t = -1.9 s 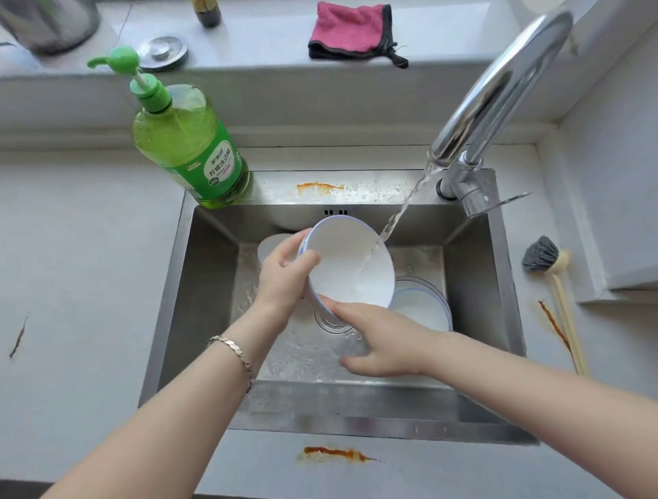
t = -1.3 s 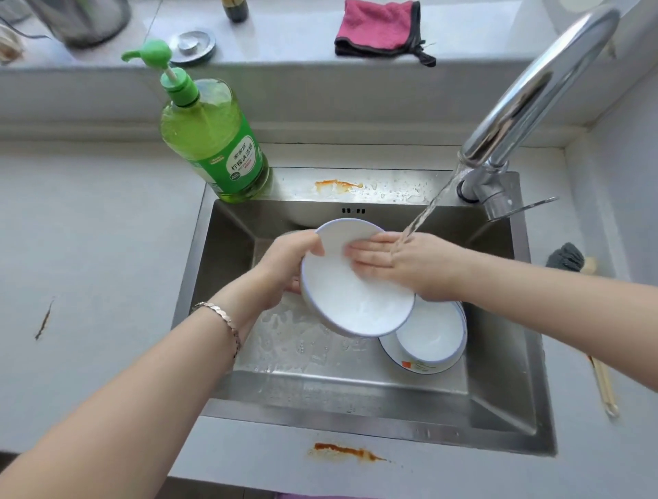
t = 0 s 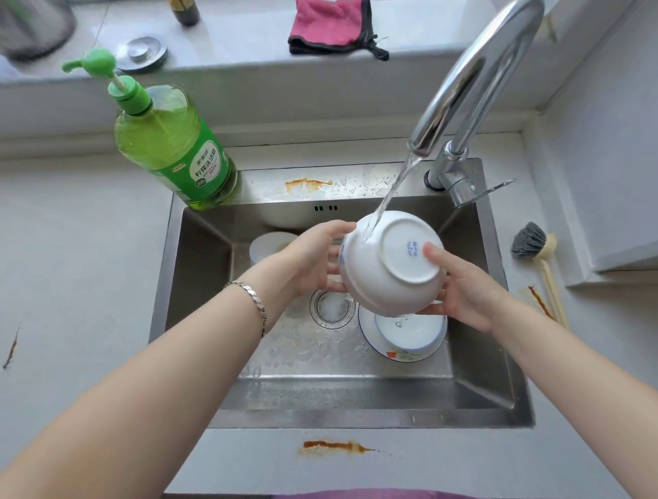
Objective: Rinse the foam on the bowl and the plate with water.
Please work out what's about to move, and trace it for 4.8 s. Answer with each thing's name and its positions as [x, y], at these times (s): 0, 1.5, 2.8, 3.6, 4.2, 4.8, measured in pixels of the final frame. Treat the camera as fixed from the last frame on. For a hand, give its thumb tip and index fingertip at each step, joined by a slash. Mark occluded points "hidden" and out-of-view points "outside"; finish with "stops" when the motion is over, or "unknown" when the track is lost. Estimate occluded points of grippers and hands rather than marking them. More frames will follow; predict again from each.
white bowl with blue rim: [393, 262] [352, 258] [427, 309] [410, 312] stops
white bowl with blue rim and flowers: [273, 250] [273, 250] [273, 250] [273, 250] [277, 252] [294, 261]
left hand: [356, 230]/[365, 239] [317, 268]/[311, 204] [304, 337]/[310, 331] [294, 331]/[302, 320] [262, 273]/[256, 261] [258, 284]/[262, 242]
right hand: [421, 251]/[403, 257] [397, 252]/[368, 251] [456, 310]/[465, 299] [434, 323]/[445, 309] [379, 312]/[376, 302] [347, 278]/[350, 264]

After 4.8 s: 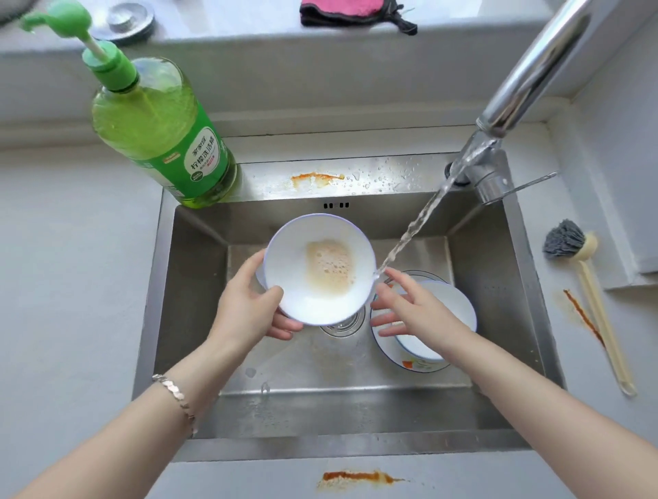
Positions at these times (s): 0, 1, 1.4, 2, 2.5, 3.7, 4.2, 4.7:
white bowl with blue rim and flowers: [320, 270] [338, 300] [289, 307] [352, 316] [377, 259] [365, 317] [401, 282] [354, 256]
left hand: [268, 294]/[271, 245] [295, 288]/[307, 249] [278, 281]/[271, 226] [320, 284]/[334, 253] [331, 233]/[344, 218] [287, 267]/[310, 309] [369, 256]/[365, 265] [323, 216]/[296, 226]
right hand: [373, 285]/[373, 269] [418, 331]/[365, 330] [400, 344]/[374, 328] [353, 368]/[310, 295] [398, 310]/[348, 268] [355, 306]/[392, 313] [427, 238]/[399, 249] [370, 236]/[365, 253]

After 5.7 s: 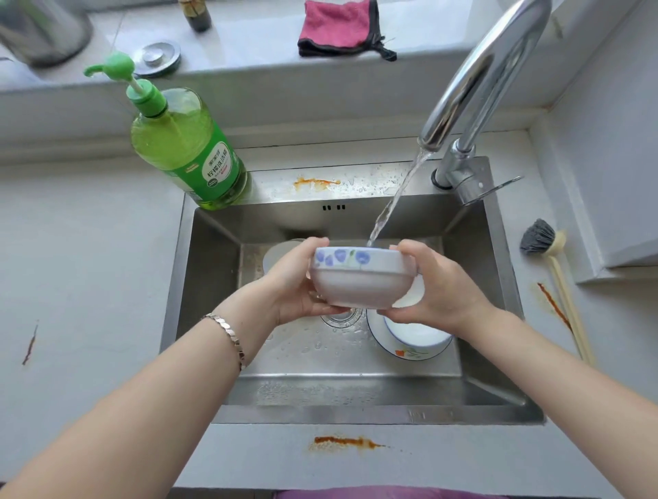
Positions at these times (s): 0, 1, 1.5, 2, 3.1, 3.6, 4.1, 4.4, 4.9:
white bowl with blue rim and flowers: [363, 276] [394, 257] [366, 323] [449, 297] [419, 310] stops
white bowl with blue flowers: [286, 257] [286, 257] [286, 257] [286, 257] [286, 257] [284, 262] [317, 260] [331, 272] [300, 268]
left hand: [333, 241]/[347, 258] [273, 322]/[283, 314] [279, 349]/[288, 340] [315, 336]/[323, 329] [286, 304]/[283, 295] [272, 286]/[269, 267] [287, 284]/[297, 248] [293, 288]/[309, 249] [264, 287]/[282, 270]
right hand: [379, 314]/[390, 251] [424, 278]/[419, 248] [373, 351]/[360, 297] [483, 300]/[482, 287] [381, 301]/[380, 288] [369, 307]/[362, 302] [315, 341]/[293, 279] [364, 333]/[332, 299] [365, 278]/[366, 297]

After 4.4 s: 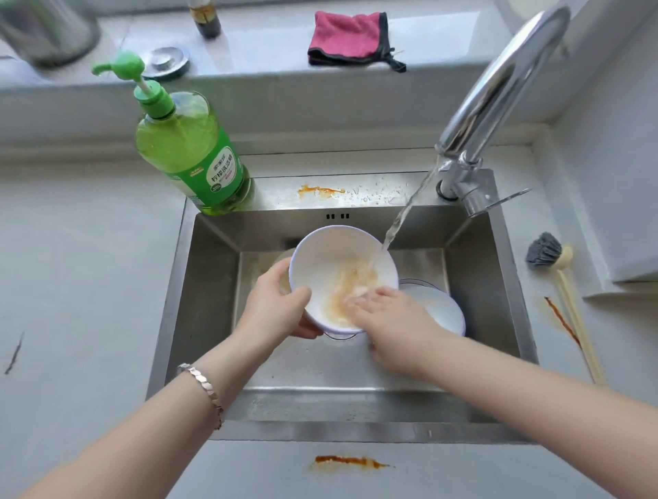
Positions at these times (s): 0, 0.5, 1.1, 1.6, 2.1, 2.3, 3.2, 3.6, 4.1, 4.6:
white bowl with blue flowers: [343, 280] [312, 281] [296, 285] [284, 313] [345, 261] [342, 252] [327, 294] [373, 267] [396, 256] [350, 242]
left hand: [299, 296]/[316, 257] [269, 295]/[287, 278] [285, 258]/[268, 240] [292, 279]/[273, 253] [331, 227]/[329, 219] [314, 221]/[315, 220] [281, 239]/[303, 278] [338, 234]/[350, 253] [379, 226]/[373, 233] [297, 214]/[316, 228]
right hand: [371, 346]/[338, 309] [372, 288]/[374, 308] [389, 312]/[366, 304] [388, 337]/[365, 323] [387, 294]/[353, 267] [340, 335]/[297, 286] [333, 314]/[353, 318] [421, 228]/[386, 241] [423, 246]/[409, 258] [358, 269]/[383, 217]

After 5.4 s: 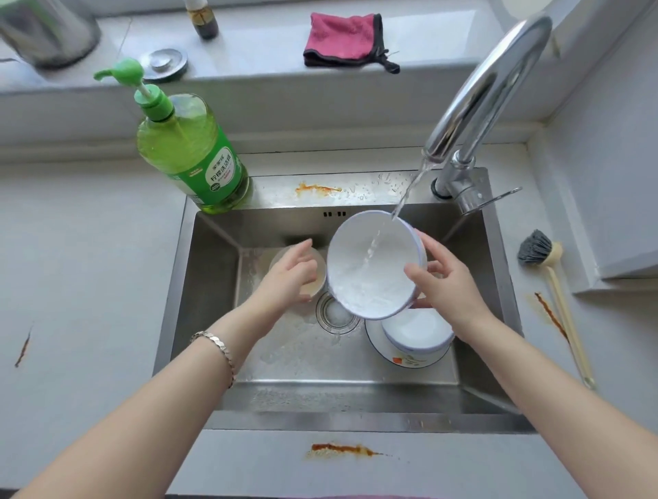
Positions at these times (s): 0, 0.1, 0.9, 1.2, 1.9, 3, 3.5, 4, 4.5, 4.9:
white bowl with blue flowers: [376, 264] [381, 289] [277, 339] [261, 354] [268, 355] stops
small white bowl: [303, 272] [303, 272] [303, 272] [303, 272] [299, 280] [302, 269] [348, 251] [346, 249] [345, 285] [330, 290]
left hand: [315, 264]/[316, 239] [290, 291]/[296, 277] [221, 336]/[232, 326] [216, 336]/[225, 328] [236, 331]/[237, 322] [291, 253]/[275, 228] [322, 238]/[322, 220] [314, 235]/[320, 227] [318, 255]/[328, 260] [295, 250]/[313, 292]
right hand: [400, 267]/[405, 229] [389, 282]/[397, 240] [303, 333]/[306, 322] [290, 349]/[288, 340] [307, 304]/[313, 294] [361, 322]/[339, 275] [375, 304]/[335, 257] [356, 329]/[320, 301] [388, 269]/[342, 260] [339, 311]/[354, 306]

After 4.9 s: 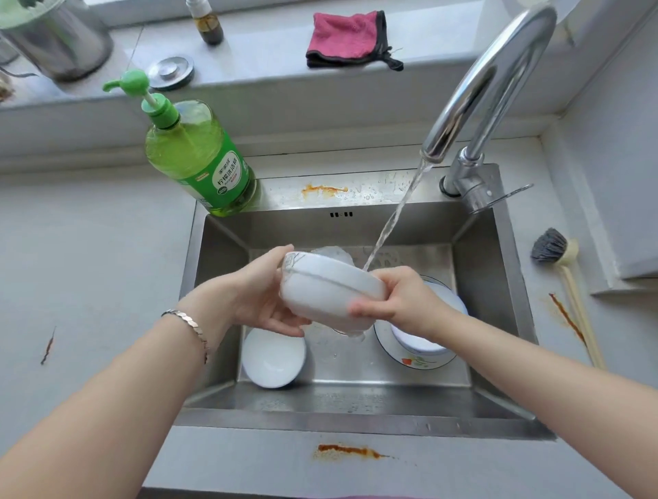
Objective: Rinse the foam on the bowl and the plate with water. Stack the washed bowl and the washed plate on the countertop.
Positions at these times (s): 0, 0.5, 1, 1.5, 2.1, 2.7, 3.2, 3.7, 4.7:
small white bowl: [332, 292] [389, 261] [346, 262] [393, 240] [372, 269] [374, 259] [346, 270] [262, 294] [262, 345]
left hand: [298, 252]/[316, 294] [362, 231]/[362, 255] [315, 231]/[318, 243] [348, 233]/[359, 236] [340, 269]/[344, 239] [331, 239]/[346, 240] [317, 242]/[320, 240] [282, 261]/[260, 244] [242, 344]/[253, 329]
right hand: [341, 313]/[356, 309] [420, 229]/[400, 234] [371, 252]/[364, 269] [413, 240]/[420, 233] [398, 290]/[409, 240] [463, 222]/[479, 210] [487, 214]/[506, 176] [425, 311]/[419, 292] [301, 350]/[296, 330]

